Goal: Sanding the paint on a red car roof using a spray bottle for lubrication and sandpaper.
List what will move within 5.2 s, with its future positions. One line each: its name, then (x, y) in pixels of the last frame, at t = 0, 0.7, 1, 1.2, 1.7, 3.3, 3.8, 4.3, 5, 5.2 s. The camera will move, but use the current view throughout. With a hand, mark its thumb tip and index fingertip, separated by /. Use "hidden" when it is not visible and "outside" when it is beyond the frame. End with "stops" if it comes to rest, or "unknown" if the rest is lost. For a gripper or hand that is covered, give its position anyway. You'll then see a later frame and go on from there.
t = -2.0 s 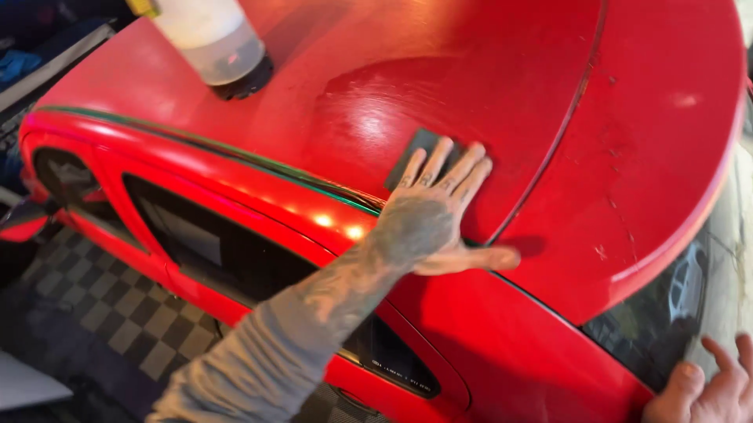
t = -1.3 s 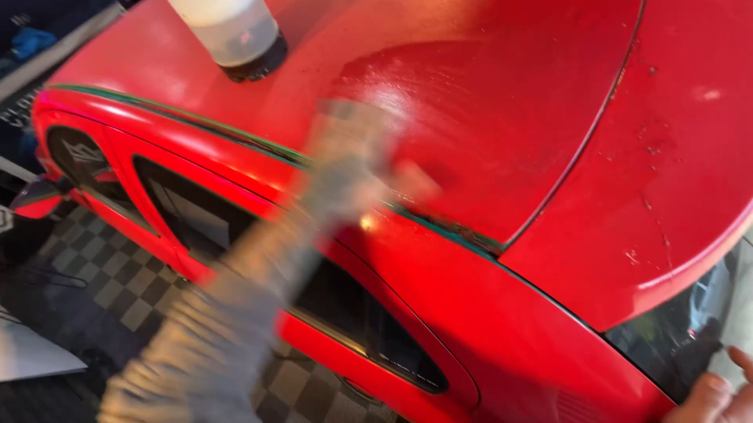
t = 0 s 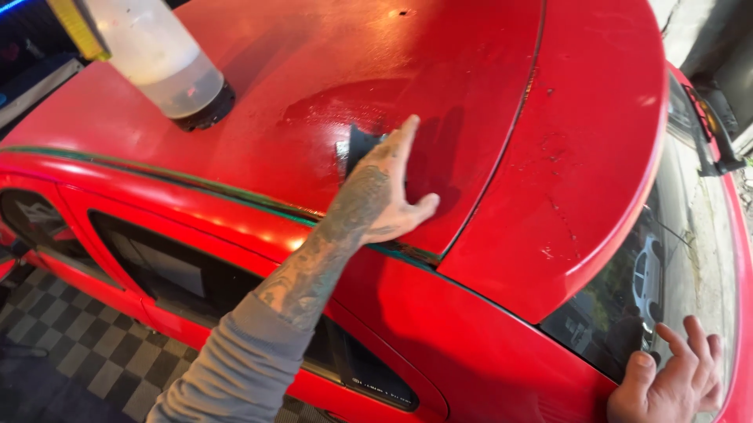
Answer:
dark gray sandpaper sheet: (367, 153) (391, 167) (398, 140) (406, 166) (426, 246) (438, 143) hidden hidden (439, 152) (451, 130)
left hand: (429, 193)/(403, 114) (435, 199)/(432, 148) (441, 172)/(442, 128) (423, 195)/(443, 149) (376, 209)/(430, 172) (246, 9)/(264, 11) (114, 1)/outside (84, 85)/(89, 61) (245, 154)/(212, 112) (252, 152)/(217, 110)
right hand: (647, 351)/(666, 329) (645, 350)/(660, 330) (644, 349)/(659, 327) (645, 356)/(663, 331) (473, 242)/(470, 213) (437, 175)/(419, 140) unknown

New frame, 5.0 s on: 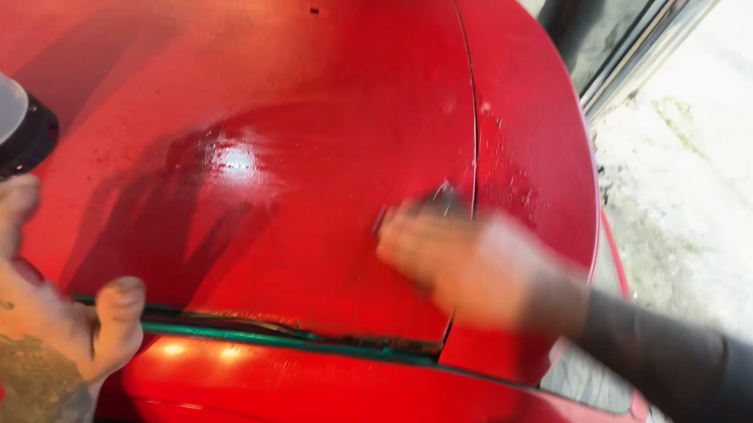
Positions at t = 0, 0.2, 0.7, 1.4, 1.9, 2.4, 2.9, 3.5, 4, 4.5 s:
dark gray sandpaper sheet: (424, 217) (434, 187) (417, 232) (434, 222) (446, 105) (446, 124) (445, 128) (441, 130) (442, 87) (448, 82)
left hand: (123, 271)/(27, 196) (143, 273)/(40, 196) (122, 269)/(59, 205) (138, 252)/(61, 199) (150, 240)/(85, 206) (161, 247)/(91, 207) (167, 248)/(95, 203) (169, 250)/(101, 206) (170, 246)/(95, 200) (149, 253)/(98, 201)
right hand: (463, 225)/(413, 192) (463, 220)/(410, 193) (463, 223)/(409, 205) (459, 244)/(402, 226) (453, 137)/(419, 106) (452, 132)/(419, 111) (458, 141)/(418, 119) (450, 140)/(411, 119) (456, 100)/(423, 82) (452, 65)/(425, 55)

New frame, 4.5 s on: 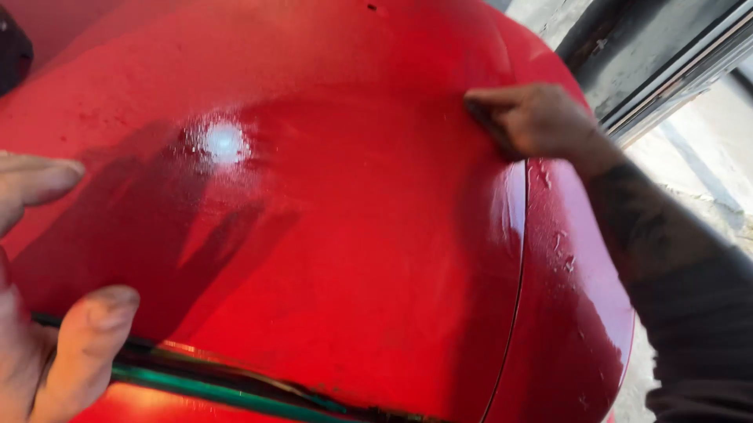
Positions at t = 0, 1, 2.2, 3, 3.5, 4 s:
dark gray sandpaper sheet: (492, 121) (458, 135) (415, 215) (454, 149) (417, 209) (418, 164)
left hand: (119, 293)/(51, 203) (154, 279)/(64, 191) (152, 273)/(66, 198) (147, 288)/(64, 187) (146, 285)/(61, 190) (155, 267)/(71, 205)
right hand: (501, 104)/(473, 86) (439, 172)/(434, 120) (449, 244)/(397, 189) (461, 185)/(414, 136) (444, 238)/(378, 188) (449, 207)/(397, 162)

